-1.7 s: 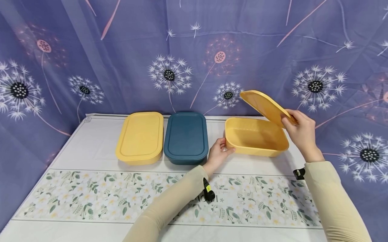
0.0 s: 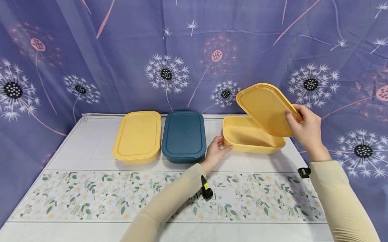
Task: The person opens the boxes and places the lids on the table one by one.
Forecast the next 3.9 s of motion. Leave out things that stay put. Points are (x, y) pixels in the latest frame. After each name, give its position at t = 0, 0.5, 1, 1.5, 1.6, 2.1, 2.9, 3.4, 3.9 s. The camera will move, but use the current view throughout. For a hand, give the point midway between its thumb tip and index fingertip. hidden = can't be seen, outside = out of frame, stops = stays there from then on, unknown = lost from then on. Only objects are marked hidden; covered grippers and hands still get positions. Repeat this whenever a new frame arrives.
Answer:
yellow plastic lid: (268, 110) (266, 113) (265, 118) (267, 117) (267, 116) (269, 115) (270, 120) (268, 129) (270, 134)
open yellow plastic box: (252, 137) (251, 137) (250, 140) (250, 140) (251, 140) (250, 139) (246, 143) (238, 144) (233, 142)
right hand: (291, 110) (289, 111) (287, 113) (288, 113) (289, 113) (292, 111) (291, 114) (286, 120) (287, 124)

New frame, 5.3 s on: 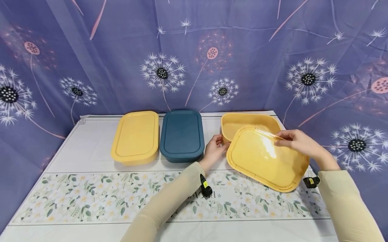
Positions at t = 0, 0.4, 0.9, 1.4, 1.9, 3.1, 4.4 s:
yellow plastic lid: (267, 158) (267, 166) (266, 170) (265, 173) (265, 177) (269, 173) (269, 171)
right hand: (276, 141) (273, 146) (271, 150) (269, 153) (269, 157) (272, 155) (273, 155)

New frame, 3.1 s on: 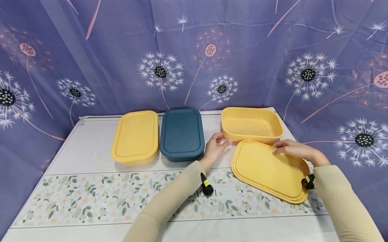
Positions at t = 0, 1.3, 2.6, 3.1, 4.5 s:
left hand: (229, 137) (229, 136) (229, 137) (230, 138) (198, 115)
right hand: (273, 152) (273, 152) (273, 153) (273, 152) (252, 119)

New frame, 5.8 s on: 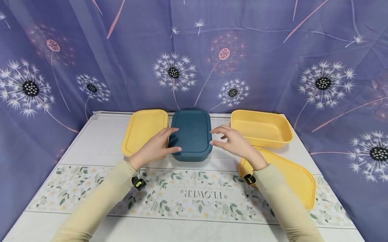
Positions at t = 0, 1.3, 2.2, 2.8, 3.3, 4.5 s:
teal plastic box: (191, 157) (184, 155) (165, 149) (168, 150) (179, 151) (181, 155)
teal plastic lid: (191, 132) (183, 130) (164, 125) (166, 126) (174, 128) (180, 129)
left hand: (182, 138) (176, 147) unknown
right hand: (212, 137) (200, 147) (180, 141) (183, 141) (195, 140) (192, 151)

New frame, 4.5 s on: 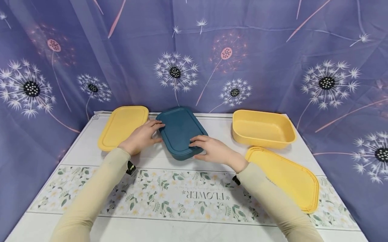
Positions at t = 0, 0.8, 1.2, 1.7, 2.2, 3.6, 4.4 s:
teal plastic box: (183, 155) (184, 154) (186, 150) (185, 147) (187, 145) stops
left hand: (166, 133) (168, 134) (172, 138) (174, 141) (178, 142) (164, 134) (173, 138)
right hand: (193, 152) (199, 150) (206, 142) (207, 136) (209, 131) stops

